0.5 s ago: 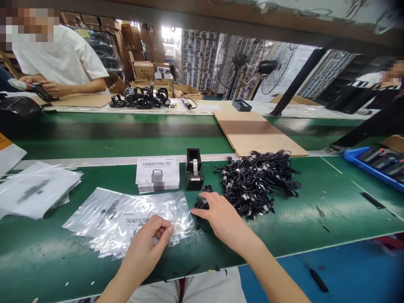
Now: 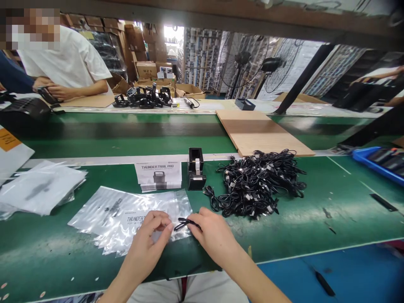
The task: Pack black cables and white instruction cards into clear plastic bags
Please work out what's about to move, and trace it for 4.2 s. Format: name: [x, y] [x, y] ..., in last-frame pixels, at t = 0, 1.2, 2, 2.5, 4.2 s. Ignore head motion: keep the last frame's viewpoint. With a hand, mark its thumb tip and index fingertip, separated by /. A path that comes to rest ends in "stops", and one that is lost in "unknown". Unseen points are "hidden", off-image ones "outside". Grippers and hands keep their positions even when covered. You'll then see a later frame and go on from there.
clear plastic bag: [153, 219] [146, 256] [169, 224] [172, 221] hidden
white instruction card: [143, 225] [143, 250] [169, 225] [171, 217] hidden
coiled black cable: [187, 224] [139, 264] [167, 234] [170, 230] hidden
white instruction card: [158, 173] [158, 173] [158, 173] [158, 173] [137, 184]
left hand: [171, 224]/[173, 229] [137, 241]/[154, 201] [158, 209]/[163, 207] [166, 207]/[165, 214] [48, 251]/[91, 237]
right hand: [191, 224]/[187, 224] [137, 266]/[142, 259] [193, 201]/[180, 203] [198, 172]/[200, 176] [170, 191]/[159, 194]

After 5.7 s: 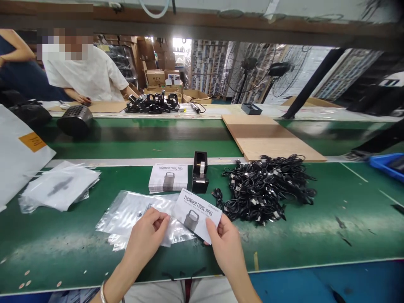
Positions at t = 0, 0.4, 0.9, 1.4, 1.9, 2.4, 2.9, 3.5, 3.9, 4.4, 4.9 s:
white instruction card: [197, 215] [208, 222] [207, 224] [204, 238] [198, 233] [164, 216] [159, 214] [156, 217] [140, 224] [162, 225] [159, 213]
clear plastic bag: [155, 219] [158, 218] [157, 218] [157, 218] [157, 219] [162, 215] [160, 215] [158, 216] [149, 227] [165, 223] [164, 215]
coiled black cable: [218, 199] [218, 199] [218, 199] [218, 199] [218, 199] [218, 199] [184, 215] [167, 218] [142, 240] [152, 237] [159, 236]
left hand: [169, 216]/[170, 223] [175, 218]/[173, 220] [174, 219]/[175, 229] [173, 222]/[175, 223] [178, 226]/[178, 232] [180, 223]/[180, 229] [178, 224]/[177, 230] [168, 217]/[169, 221] [126, 203]/[139, 183] [153, 206]/[158, 207] [146, 202]/[153, 206]
right hand: [207, 217]/[205, 212] [216, 226]/[214, 221] [215, 227]/[212, 222] [212, 243]/[211, 244] [215, 229]/[214, 242] [190, 212]/[190, 221] [189, 221]/[190, 222] [170, 221]/[163, 219] [136, 218]/[147, 212] [181, 210]/[177, 186] [182, 203]/[183, 212]

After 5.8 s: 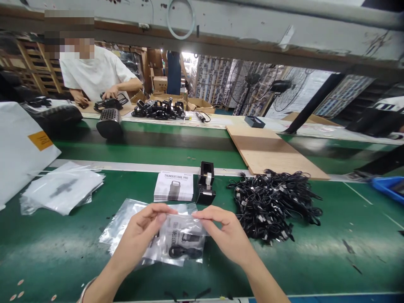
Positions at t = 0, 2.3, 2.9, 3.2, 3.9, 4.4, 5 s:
white instruction card: [174, 185] [170, 219] [211, 237] [221, 242] [216, 236] [206, 254] [196, 237]
clear plastic bag: hidden [150, 233] [155, 231] [160, 228] [163, 230] [165, 230] [167, 228]
left hand: [166, 212]/[172, 211] [88, 276]/[99, 267] [180, 229]/[182, 233] [185, 230]/[183, 238] [184, 232]/[184, 240] [188, 240]/[186, 239] [176, 227]/[179, 222]
right hand: [203, 219]/[191, 217] [184, 234]/[175, 222] [224, 235]/[223, 237] [235, 237]/[233, 240] [229, 234]/[227, 236] [219, 249]/[218, 255] [214, 235]/[217, 241]

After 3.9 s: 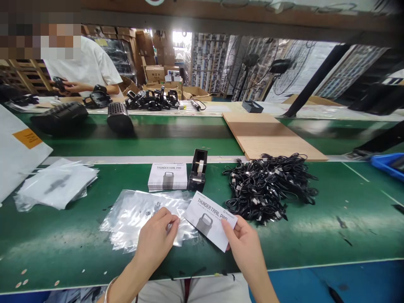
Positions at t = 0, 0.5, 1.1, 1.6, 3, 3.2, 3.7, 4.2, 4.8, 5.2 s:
white instruction card: [210, 221] [199, 238] [190, 223] [195, 225] [164, 193] [164, 194] [175, 199] [175, 200] [163, 175] [165, 175]
white instruction card: hidden hidden hidden hidden [186, 236] [187, 233] [180, 234] [164, 245] [159, 238] [164, 236]
clear plastic bag: [159, 219] [161, 218] [162, 216] [159, 220] [159, 230] [160, 231] [166, 229] [161, 240] [154, 234] [157, 232]
left hand: [178, 219]/[179, 226] [182, 226]/[180, 225] [169, 215]/[172, 209] [188, 237]/[183, 209] [179, 208]/[178, 218] [180, 208]/[180, 217] [191, 209]/[192, 219] [183, 211]/[185, 219] [175, 207]/[173, 217] [179, 207]/[178, 217]
right hand: [221, 218]/[221, 220] [211, 232]/[211, 238] [206, 219]/[210, 225] [214, 222]/[219, 229] [211, 230]/[211, 237] [210, 227]/[209, 233] [182, 228]/[188, 221] [191, 203]/[189, 206] [175, 173]/[179, 171] [174, 232]/[174, 240]

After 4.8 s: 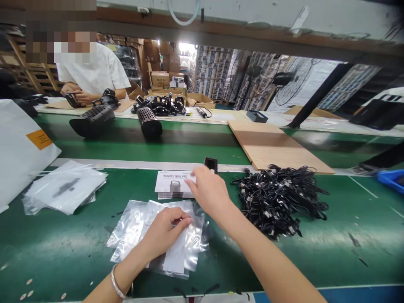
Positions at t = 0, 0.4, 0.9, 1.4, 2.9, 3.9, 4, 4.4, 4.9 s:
white instruction card: [174, 251] [179, 248] [176, 239] [166, 237] [171, 236] [199, 239] [207, 238] [207, 225] [198, 244]
clear plastic bag: [165, 245] [168, 242] [175, 238] [168, 239] [171, 237] [199, 240] [205, 238] [205, 226] [196, 244]
coiled black cable: hidden hidden hidden [242, 210] [170, 236] [191, 246] [201, 250] [200, 232] [187, 250]
left hand: [189, 217]/[187, 228] [193, 218]/[193, 228] [196, 238]/[187, 239] [190, 236]/[186, 244] [170, 213]/[169, 217] [186, 225]/[185, 213] [187, 222]/[188, 223] [186, 216]/[186, 223] [181, 217]/[184, 215]
right hand: [190, 182]/[193, 180] [189, 244]/[189, 254] [210, 232]/[202, 239] [247, 206]/[237, 205] [178, 236]/[175, 239] [207, 212]/[198, 222] [215, 207]/[206, 216] [236, 206]/[227, 207] [216, 222]/[205, 223]

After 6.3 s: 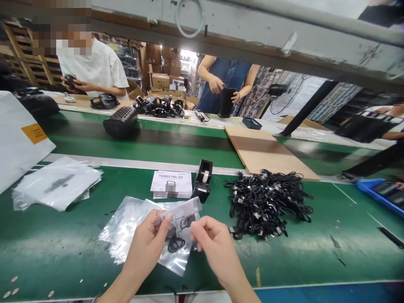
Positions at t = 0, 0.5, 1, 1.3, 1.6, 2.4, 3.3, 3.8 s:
white instruction card: [172, 182] [172, 182] [163, 183] [185, 239] [215, 239] [208, 234] [210, 237] [201, 253]
clear plastic bag: hidden [156, 233] [156, 233] [156, 233] [166, 225] [169, 225] [166, 227] [171, 227]
right hand: [193, 217]/[194, 232] [172, 210]/[173, 203] [158, 189]/[162, 196] [194, 233]/[196, 211] [225, 231]/[226, 226] [221, 227]/[222, 225] [223, 231]/[224, 229] [213, 240]/[215, 232]

